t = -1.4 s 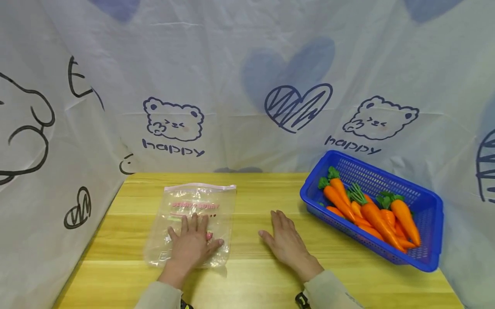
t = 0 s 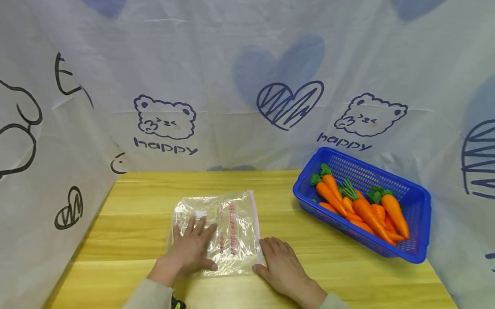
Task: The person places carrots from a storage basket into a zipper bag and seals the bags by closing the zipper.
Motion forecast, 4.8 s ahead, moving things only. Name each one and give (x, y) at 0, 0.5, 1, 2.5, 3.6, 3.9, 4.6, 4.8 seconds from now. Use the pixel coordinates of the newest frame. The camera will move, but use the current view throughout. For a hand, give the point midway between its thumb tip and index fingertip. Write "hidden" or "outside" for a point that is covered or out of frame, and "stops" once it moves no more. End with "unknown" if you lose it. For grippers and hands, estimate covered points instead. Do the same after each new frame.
clear zipper bag: (217, 233) (211, 236) (210, 235) (241, 209) (243, 214) (249, 209) (253, 217) (249, 220)
left hand: (216, 240) (226, 228) (252, 223) (221, 193) (198, 197) (210, 188) (218, 190) (215, 196)
right hand: (255, 248) (264, 232) (267, 232) (262, 187) (282, 182) (281, 178) (273, 186) (271, 190)

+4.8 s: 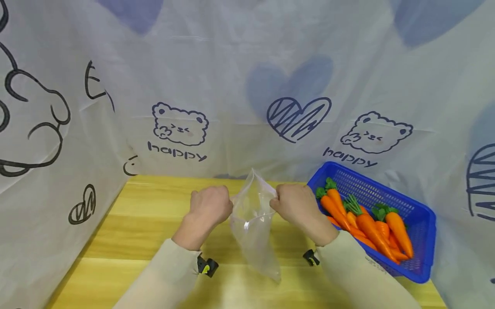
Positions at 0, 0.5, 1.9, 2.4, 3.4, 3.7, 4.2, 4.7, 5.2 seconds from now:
clear zipper bag: (254, 225) (259, 221) (266, 222) stops
carrot with thin green stalks: (372, 231) (372, 231) (372, 231) (372, 231) (372, 231) (372, 229) (372, 222) (371, 217) (363, 213)
left hand: (223, 200) (224, 188) (239, 194) (243, 192) stops
right hand: (276, 198) (291, 194) (290, 195) (289, 194) (366, 220) (365, 227) (364, 220) (359, 215) (347, 210)

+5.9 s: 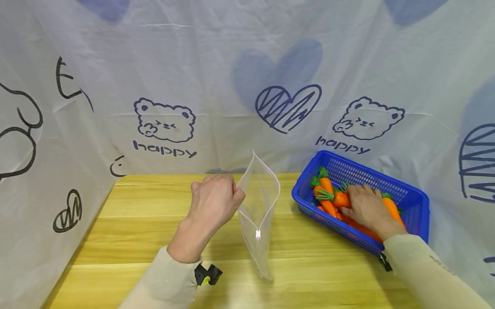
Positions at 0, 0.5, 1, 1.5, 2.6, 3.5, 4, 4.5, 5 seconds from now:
clear zipper bag: (258, 216) (256, 217) (255, 218) (258, 219) (264, 220) (269, 221) (268, 217) stops
carrot with thin green stalks: (353, 202) (353, 199) (347, 193) (329, 185) (276, 152) (269, 184) (270, 201) (273, 218) (268, 226)
left hand: (232, 193) (229, 192) (228, 193) (230, 193) (239, 195) (245, 191) stops
right hand: (337, 200) (337, 197) (333, 191) (319, 181) (270, 144) (266, 166) (263, 182) (259, 191) (252, 197)

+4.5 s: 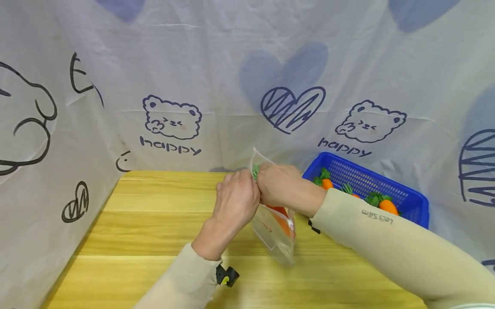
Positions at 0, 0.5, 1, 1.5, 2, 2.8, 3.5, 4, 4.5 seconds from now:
clear zipper bag: (272, 216) (274, 214) (274, 214) (260, 210) (248, 219) (254, 217) stops
carrot with thin green stalks: (277, 211) (271, 220) (265, 224) (257, 220) (240, 233) (248, 235) (250, 233) stops
left hand: (249, 183) (248, 186) (246, 186) (235, 187) (216, 184) (220, 186) (225, 188) stops
right hand: (262, 188) (255, 195) (257, 199) (278, 178) (280, 184) (287, 186) (305, 172) (350, 185) (347, 200)

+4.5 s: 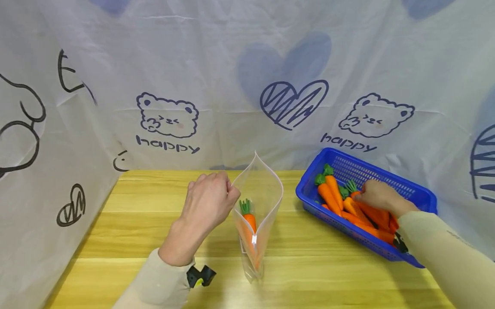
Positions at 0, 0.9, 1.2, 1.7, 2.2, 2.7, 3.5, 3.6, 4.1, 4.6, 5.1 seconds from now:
carrot with broad green leaves: (329, 197) (357, 211) (356, 209) (354, 209) (361, 201) (357, 195) (295, 177) (287, 175) (258, 167) (267, 196) (265, 219)
left hand: (226, 192) (225, 192) (226, 192) (226, 193) (224, 192) (228, 192) (233, 192) stops
right hand: (351, 199) (358, 212) (343, 207) (341, 205) (348, 199) (346, 191) (288, 174) (277, 170) (255, 156) (261, 181) (255, 198)

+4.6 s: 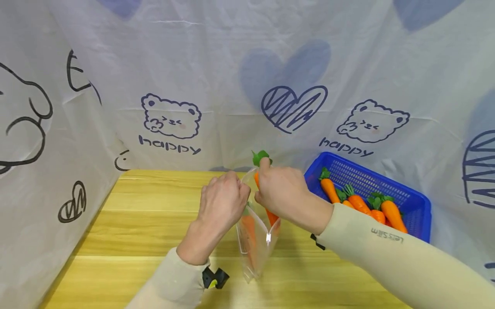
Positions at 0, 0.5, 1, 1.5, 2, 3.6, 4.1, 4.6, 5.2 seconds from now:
clear zipper bag: (258, 223) (262, 223) (263, 223) (255, 220) (251, 217) (258, 210) stops
carrot with broad green leaves: (267, 196) (265, 219) (259, 230) (258, 240) (257, 236) (258, 231) stops
carrot with broad green leaves: (378, 219) (378, 219) (378, 219) hidden hidden hidden (366, 216) (363, 217) (355, 213)
left hand: (237, 189) (237, 191) (237, 194) (225, 194) (218, 189) (228, 188) stops
right hand: (261, 181) (254, 198) (252, 200) (283, 185) (279, 174) unknown

